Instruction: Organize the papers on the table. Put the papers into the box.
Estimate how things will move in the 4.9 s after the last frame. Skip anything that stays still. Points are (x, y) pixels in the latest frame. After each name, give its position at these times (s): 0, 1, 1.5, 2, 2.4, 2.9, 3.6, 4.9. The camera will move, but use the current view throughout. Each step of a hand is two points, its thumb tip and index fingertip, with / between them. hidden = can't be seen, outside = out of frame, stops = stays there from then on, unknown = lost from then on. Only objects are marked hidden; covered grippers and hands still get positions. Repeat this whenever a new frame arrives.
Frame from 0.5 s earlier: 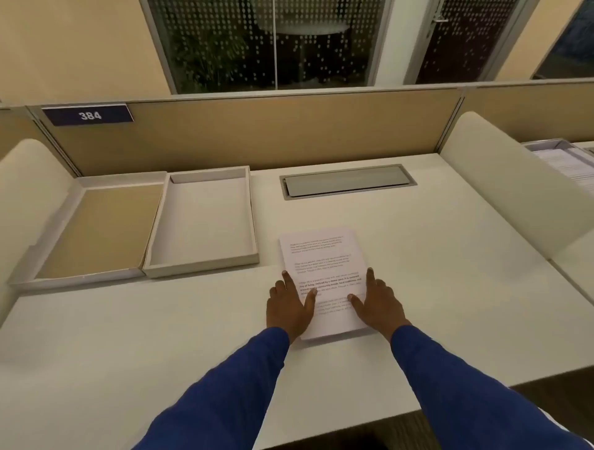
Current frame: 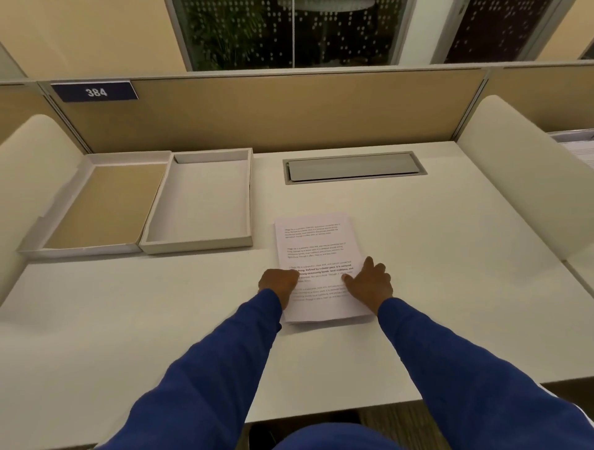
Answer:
stack of printed papers: (319, 268) (324, 264) (329, 250) (327, 212) (319, 229) (327, 226) (320, 226) (243, 201)
left hand: (297, 276)/(293, 282) (303, 268)/(299, 271) (309, 259)/(307, 246) (299, 242)/(294, 216) (294, 237)/(284, 219) (267, 172)/(289, 186) (289, 226)/(280, 207) (209, 220)/(208, 216)
right hand: (344, 274)/(368, 262) (346, 274)/(365, 265) (355, 249)/(350, 258) (357, 215)/(355, 199) (350, 223)/(349, 204) (376, 168)/(356, 184) (347, 214)/(350, 198) (270, 210)/(272, 204)

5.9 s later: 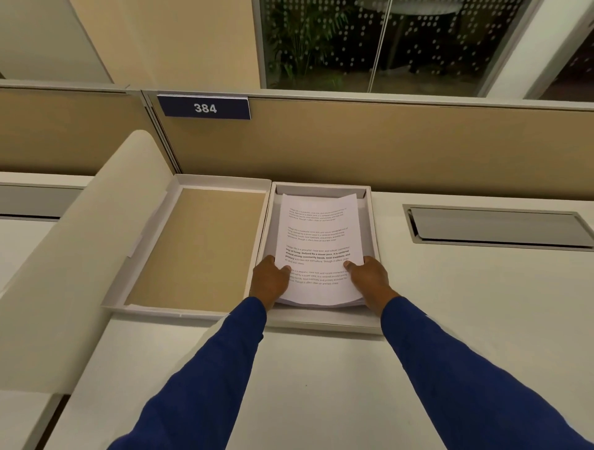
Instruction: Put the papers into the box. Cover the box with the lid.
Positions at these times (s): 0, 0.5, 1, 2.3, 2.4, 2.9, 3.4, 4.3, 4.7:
green and white box lid: (198, 247) (198, 247) (198, 247) (314, 227) (317, 230) (318, 238) (320, 238) (321, 249) (320, 256)
left hand: (286, 265)/(280, 264) (290, 270)/(276, 262) (195, 302)/(174, 309) (282, 302)/(293, 274) (288, 307)/(301, 283) (290, 302)/(254, 277) (260, 286)/(254, 295) (254, 296)/(249, 300) (253, 313)/(245, 312)
right hand: (346, 260)/(355, 263) (349, 259)/(366, 253) (364, 286)/(386, 269) (390, 288)/(390, 285) (408, 280)/(395, 282) (387, 280)/(390, 279) (393, 298)/(395, 285) (384, 313)/(390, 297) (377, 334)/(394, 310)

